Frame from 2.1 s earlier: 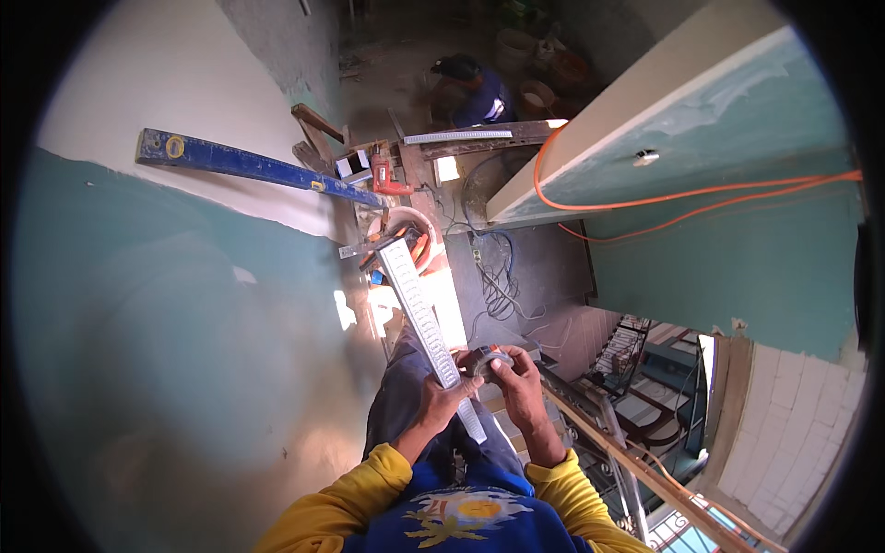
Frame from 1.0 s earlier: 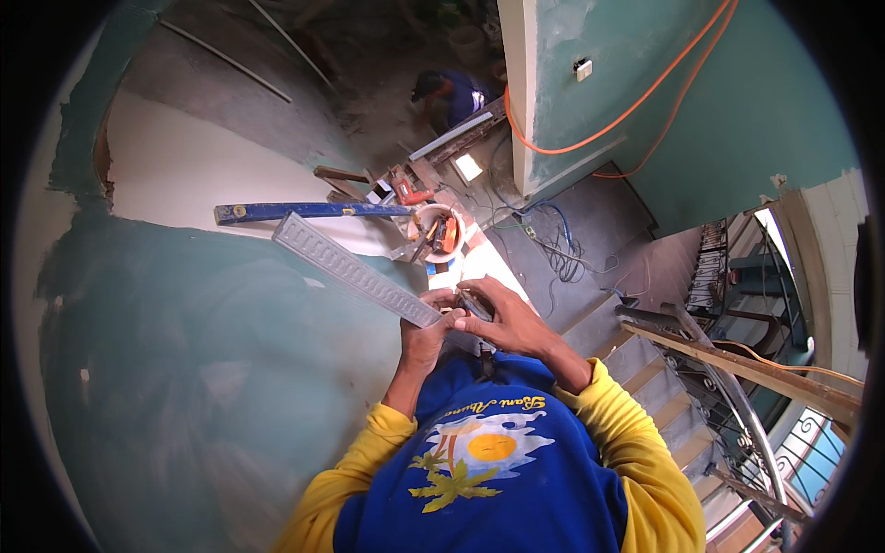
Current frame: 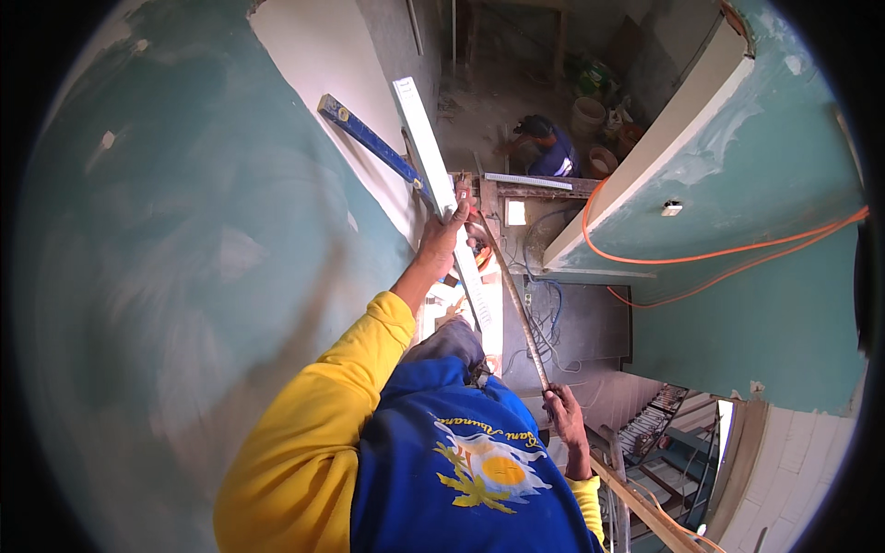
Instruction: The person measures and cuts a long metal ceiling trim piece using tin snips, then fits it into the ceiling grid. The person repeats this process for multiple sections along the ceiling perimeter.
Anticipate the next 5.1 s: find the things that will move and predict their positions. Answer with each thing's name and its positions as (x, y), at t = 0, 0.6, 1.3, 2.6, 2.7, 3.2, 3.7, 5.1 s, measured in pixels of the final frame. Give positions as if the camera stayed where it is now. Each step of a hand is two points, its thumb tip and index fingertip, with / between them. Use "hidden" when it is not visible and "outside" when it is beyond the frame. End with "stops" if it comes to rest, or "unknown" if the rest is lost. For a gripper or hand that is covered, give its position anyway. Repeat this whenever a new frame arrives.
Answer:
silver metal ceiling trim piece: (444, 205) (488, 233) (455, 225) (482, 39) outside hidden hidden (462, 153)
tape measure: (553, 400) (532, 340) (552, 364) (619, 169) (628, 168) (658, 137) (644, 116) (567, 337)
left hand: (467, 204)/(473, 203) (471, 223)/(505, 226) (415, 187)/(459, 182) (465, 75)/(455, 63) outside unknown
right hand: (549, 394)/(546, 390) (530, 330)/(527, 327) (541, 366)/(547, 353) (563, 327)/(561, 317) (569, 326)/(570, 316) (596, 277)/(590, 270) (594, 253)/(589, 247) (564, 314)/(562, 329)

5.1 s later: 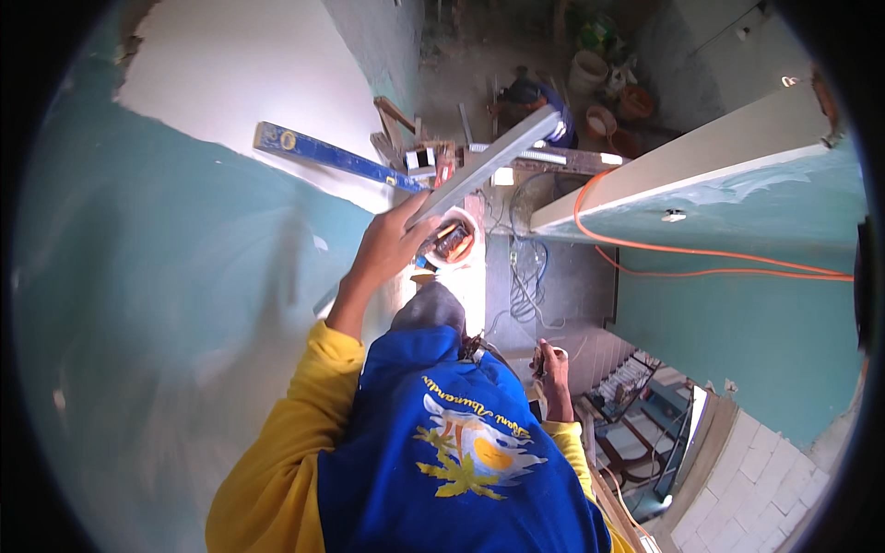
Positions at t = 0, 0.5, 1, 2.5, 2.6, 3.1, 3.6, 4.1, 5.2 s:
silver metal ceiling trim piece: (440, 202) (394, 302) (397, 320) (430, 231) (438, 237) (469, 275) (475, 285) (476, 295) (503, 297)
tape measure: (545, 361) (467, 263) hidden hidden hidden hidden hidden hidden hidden
orange-handled tin snips: hidden (436, 236) (436, 236) (539, 354) (535, 391) (516, 430) (513, 425) (514, 419) (524, 422)
left hand: (435, 223)/(427, 195) (390, 325)/(384, 315) (392, 342)/(383, 334) (430, 224)/(435, 215) (439, 218)/(442, 210) (440, 208)/(458, 207) (449, 213)/(462, 206) (453, 219)/(462, 201) (495, 222)/(501, 205)
right hand: (544, 338)/(541, 351) (460, 252)/(466, 255) (456, 227)/(457, 236) (509, 386)/(522, 367) (505, 416)/(522, 390) (492, 468)/(509, 438) (492, 466)/(502, 444) (493, 463)/(503, 441) (503, 463)/(510, 448)

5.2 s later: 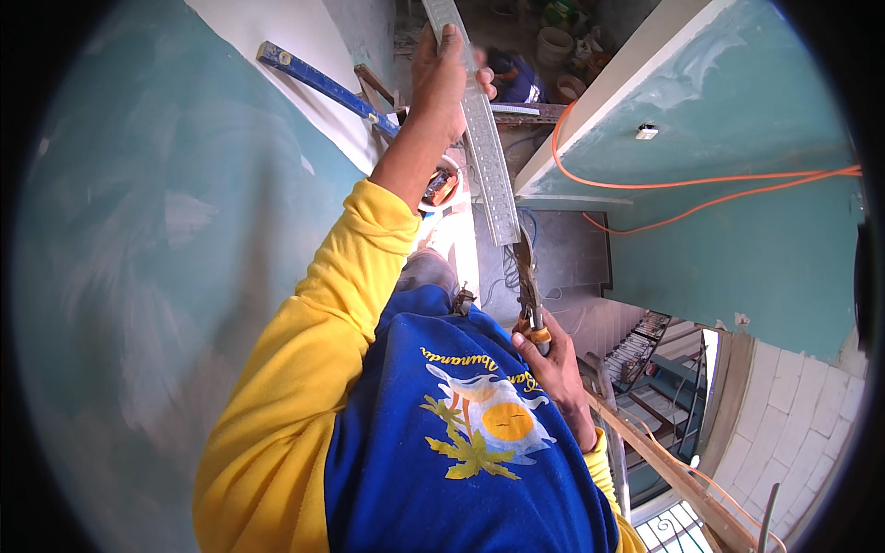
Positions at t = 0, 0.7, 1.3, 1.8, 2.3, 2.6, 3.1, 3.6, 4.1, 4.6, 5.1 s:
silver metal ceiling trim piece: (477, 111) (479, 110) (458, 103) (447, 101) (439, 102) (437, 106) (442, 107) (446, 109) (453, 110) (458, 103) (428, 88)
orange-handled tin snips: (531, 293) (525, 297) (511, 297) (506, 295) (502, 290) (502, 285) (505, 283) (513, 284) (513, 284) (510, 278) (511, 295)
left hand: (454, 29)/(459, 28) (459, 31)/(464, 27) (459, 47)/(451, 47) (426, 28)/(434, 32) (418, 33)/(423, 35) (416, 36)/(417, 45) (422, 37)/(424, 39) (425, 39)/(428, 46) (435, 37)/(439, 45) (454, 57)/(455, 67) (406, 49)/(428, 58)
right hand: (515, 338)/(521, 325) (506, 338)/(519, 316) (494, 346)/(509, 309) (494, 349)/(502, 320) (490, 336)/(497, 325) (485, 333)/(498, 296) (493, 330)/(500, 314) (496, 333)/(509, 296) (497, 328)/(510, 301) (499, 318)/(520, 288) (507, 339)/(530, 298)

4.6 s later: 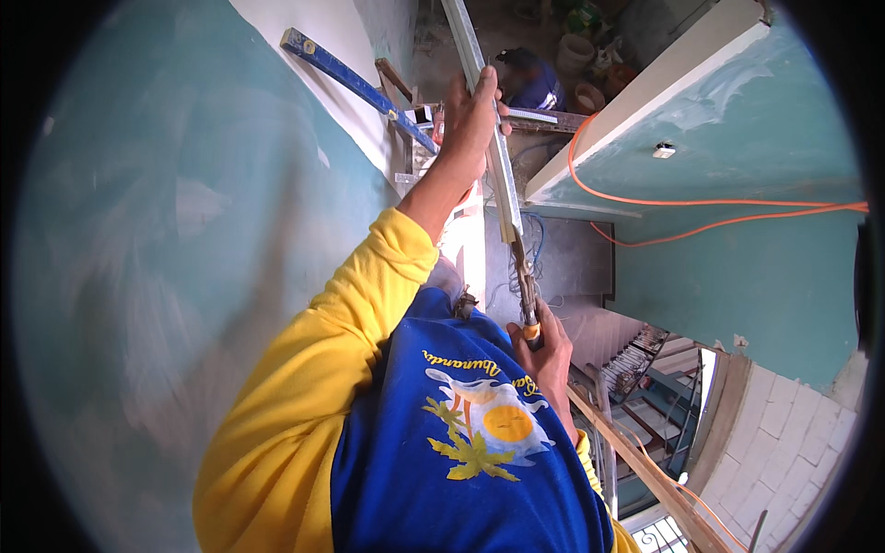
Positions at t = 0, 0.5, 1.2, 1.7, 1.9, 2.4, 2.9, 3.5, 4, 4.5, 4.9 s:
silver metal ceiling trim piece: (488, 111) (459, 92) (480, 108) (485, 113) (485, 113) (489, 113) (491, 111) (477, 108) (489, 110) stops
left hand: (489, 63)/(488, 73) (440, 51)/(461, 61) (461, 55)/(477, 65) (467, 61)/(479, 66) (468, 62)/(479, 66) (472, 58)/(484, 62) (469, 59)/(486, 65) (456, 58)/(477, 51) (469, 60)/(488, 52) stops
right hand: (512, 330)/(534, 301) (519, 351)/(543, 311) (516, 339)/(527, 306) (519, 332)/(522, 318) (519, 331)/(522, 323) (516, 333)/(523, 310) (515, 328)/(533, 302) (509, 343)/(518, 308) (514, 333)/(517, 319) (511, 333)/(518, 307) (511, 329)/(518, 309)

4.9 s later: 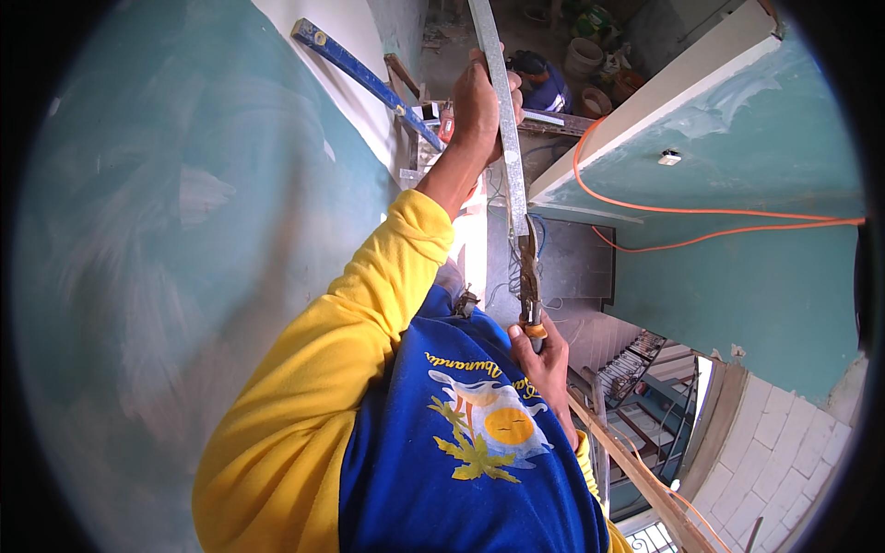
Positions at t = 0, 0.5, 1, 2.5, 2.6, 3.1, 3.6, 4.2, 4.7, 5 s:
silver metal ceiling trim piece: (505, 111) (502, 103) (491, 93) (476, 115) (475, 115) (479, 118) (480, 128) (508, 137) (506, 145) (472, 116)
left hand: (479, 56)/(505, 48) (477, 46)/(496, 52) (474, 42)/(478, 40) (455, 67)/(477, 85) (452, 67)/(477, 85) (465, 73)/(492, 93) (468, 96)/(490, 104) (510, 103)/(526, 126) (506, 108)/(524, 131) (453, 74)/(478, 101)
right hand: (512, 330)/(519, 310) (526, 339)/(519, 331) (523, 344)/(541, 307) (524, 331)/(565, 290) (524, 330)/(567, 289) (521, 326)/(565, 279) (530, 323)/(575, 281) (508, 333)/(537, 277) (510, 340)/(526, 282) (524, 342)/(551, 289)

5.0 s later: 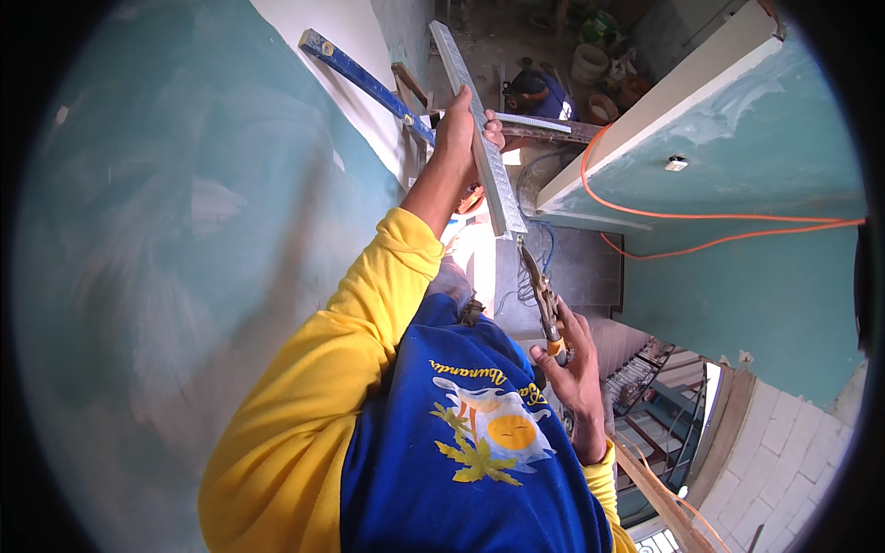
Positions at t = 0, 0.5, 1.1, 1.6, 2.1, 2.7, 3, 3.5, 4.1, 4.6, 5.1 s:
silver metal ceiling trim piece: (478, 127) (476, 115) (472, 113) (471, 151) (485, 151) (496, 157) (490, 159) (484, 151) (455, 129) (457, 13) (577, 73)
orange-handled tin snips: (542, 297) (544, 290) (534, 287) (542, 270) (575, 304) (541, 246) (575, 313) (530, 227) (543, 231) (604, 257) (615, 278)
left hand: (459, 85)/(485, 112) (460, 71)/(459, 71) (460, 90)/(472, 93) (466, 132)/(476, 145) (476, 129)/(484, 141) (495, 137)/(499, 144) (485, 138)/(488, 142) (488, 149)/(489, 151) (469, 132)/(471, 137) (472, 82)/(437, 63) (519, 78)/(541, 58)
right hand: (531, 353)/(559, 300) (531, 345)/(562, 297) (522, 338)/(550, 291) (531, 310)/(551, 257) (545, 313)/(573, 278) (542, 290)/(558, 258) (549, 299)/(570, 273) (533, 278)/(549, 248) (531, 286)/(538, 269) (566, 282)/(577, 269) (579, 297)/(589, 286)

